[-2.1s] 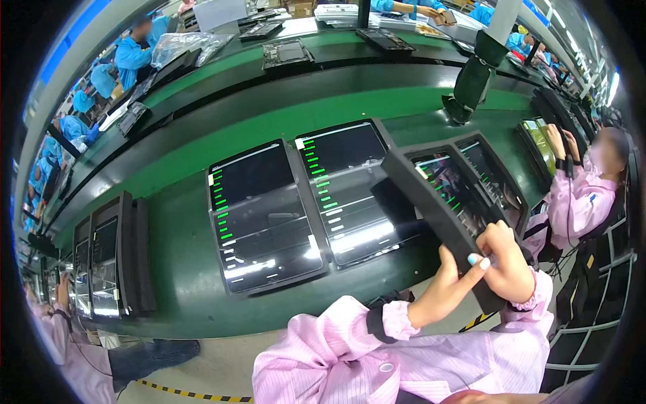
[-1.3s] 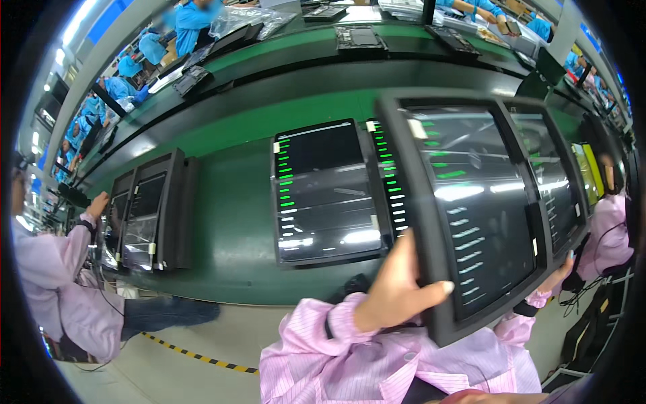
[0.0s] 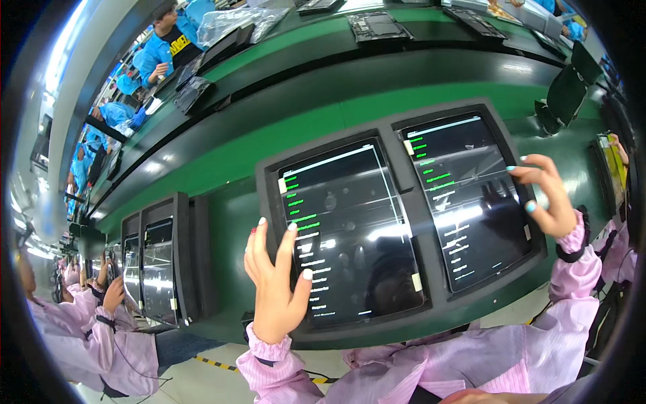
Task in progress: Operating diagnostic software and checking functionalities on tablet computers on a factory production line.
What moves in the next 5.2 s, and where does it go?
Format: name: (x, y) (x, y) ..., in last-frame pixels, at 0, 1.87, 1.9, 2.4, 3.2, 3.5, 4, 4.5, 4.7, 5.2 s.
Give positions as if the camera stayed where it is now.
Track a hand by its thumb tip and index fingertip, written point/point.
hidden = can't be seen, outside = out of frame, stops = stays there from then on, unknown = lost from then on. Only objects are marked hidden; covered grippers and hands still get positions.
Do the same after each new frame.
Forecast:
left hand: (305, 271)/(289, 230) (310, 280)/(320, 241) (311, 280)/(321, 241) (315, 278)/(311, 233) (310, 281)/(305, 236) (313, 278)/(307, 233) (306, 276)/(303, 231) (307, 271)/(304, 228) (304, 271)/(300, 229) (306, 268)/(299, 230)
right hand: (530, 207)/(526, 184) (529, 201)/(522, 191) (529, 200)/(522, 191) (508, 236)/(501, 202) (510, 192)/(518, 168) (511, 189)/(521, 171) (514, 172)/(513, 168) (501, 174)/(505, 159) (514, 154)/(506, 154) (511, 147)/(503, 150)

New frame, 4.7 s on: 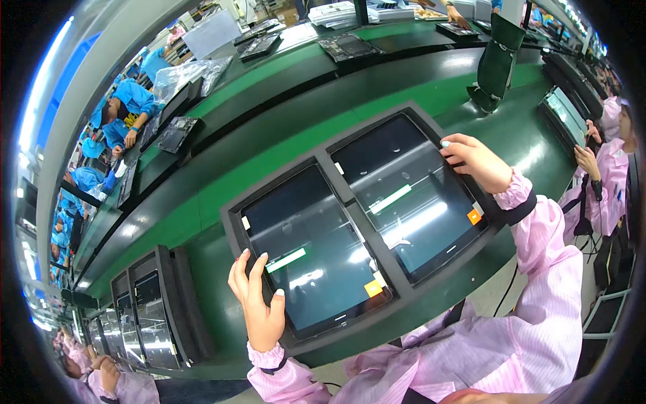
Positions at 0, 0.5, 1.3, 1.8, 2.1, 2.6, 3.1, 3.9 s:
left hand: (277, 296)/(264, 259) (279, 293)/(264, 260) (281, 290)/(263, 259) (303, 290)/(295, 255) (314, 289)/(306, 253) (319, 288)/(308, 255) unknown
right hand: (444, 143)/(439, 145) (441, 138)/(433, 143) (458, 148)/(452, 141) (462, 180)/(446, 171) (460, 183)/(449, 175) (462, 179)/(450, 172) (459, 180)/(449, 173) (471, 155)/(461, 154)

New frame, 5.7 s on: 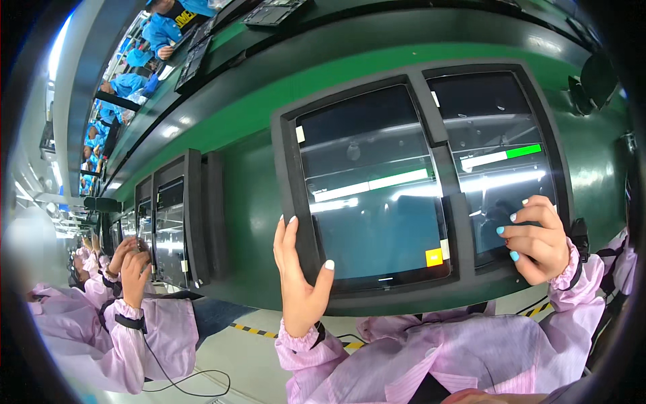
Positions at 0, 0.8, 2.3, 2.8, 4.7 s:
left hand: (321, 268)/(292, 220) (322, 278)/(296, 223) (330, 278)/(303, 222) (325, 258)/(299, 217) unknown
right hand: (520, 254)/(513, 243) (517, 263)/(513, 249) (519, 261)/(518, 248) (508, 268)/(504, 253) (537, 200)/(536, 191)

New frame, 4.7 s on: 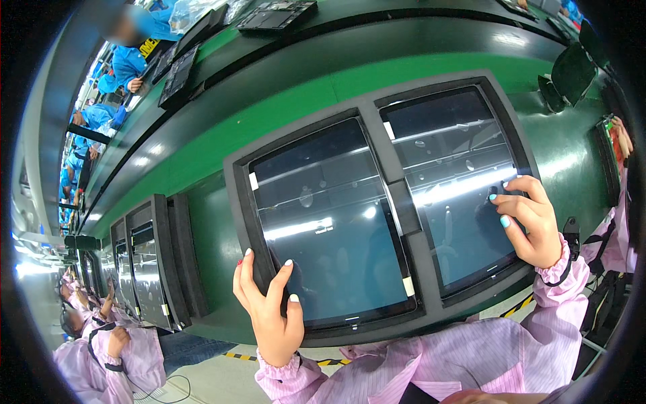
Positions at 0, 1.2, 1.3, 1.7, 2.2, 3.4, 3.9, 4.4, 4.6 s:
thick black foam tray with two tablets: (400, 202) (400, 202) (400, 202) (400, 202) (400, 202) (398, 208) (396, 201) (390, 192) (361, 210)
black tablet: (460, 187) (460, 187) (460, 187) (460, 187) (460, 187) (459, 186) (454, 182) (460, 176) (439, 190)

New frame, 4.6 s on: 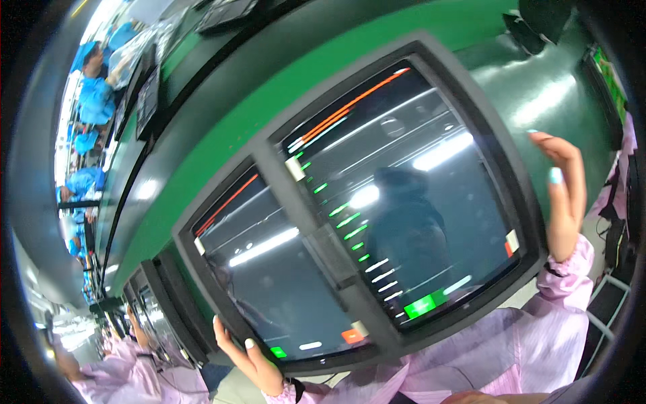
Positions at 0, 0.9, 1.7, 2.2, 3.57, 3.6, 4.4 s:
thick black foam tray with two tablets: (328, 227) (333, 234) (349, 235) stops
black tablet: (406, 192) (413, 201) (430, 206) stops
thin black tray with two tablets: hidden hidden hidden hidden (594, 128) (586, 122) (566, 174)
left hand: (248, 343)/(216, 319) (243, 346)/(213, 321) (265, 343)/(225, 325) (273, 332)/(238, 313) (380, 393)/(377, 382) (417, 384)/(420, 371) (521, 269)/(502, 254)
right hand: (550, 176)/(539, 148) (531, 186)/(527, 151) (480, 309)/(473, 300) (454, 317)/(443, 311) (618, 163)/(617, 166) (618, 160)/(614, 162) (608, 241)/(599, 231)

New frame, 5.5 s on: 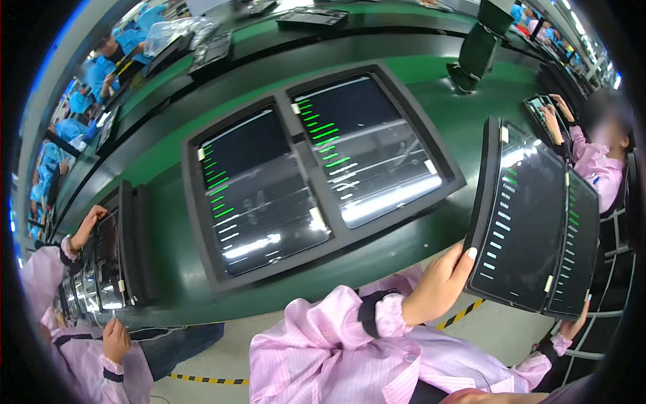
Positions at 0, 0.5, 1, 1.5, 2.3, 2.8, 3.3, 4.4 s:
thin black tray with two tablets: (545, 222) (320, 168) (281, 160) stops
left hand: (471, 252)/(471, 263) (189, 271)/(224, 282) (164, 269)/(186, 267) (176, 236)/(184, 205) (187, 231)/(180, 197) (194, 227)/(190, 207) (196, 241)/(190, 209) (209, 241)/(198, 201)
right hand: (585, 302)/(584, 291) (488, 158)/(476, 155) (481, 129)/(480, 145) (426, 130)/(414, 114) (396, 126)/(388, 109) (393, 141)/(392, 98) (423, 114)/(422, 98) (417, 100)/(397, 103)

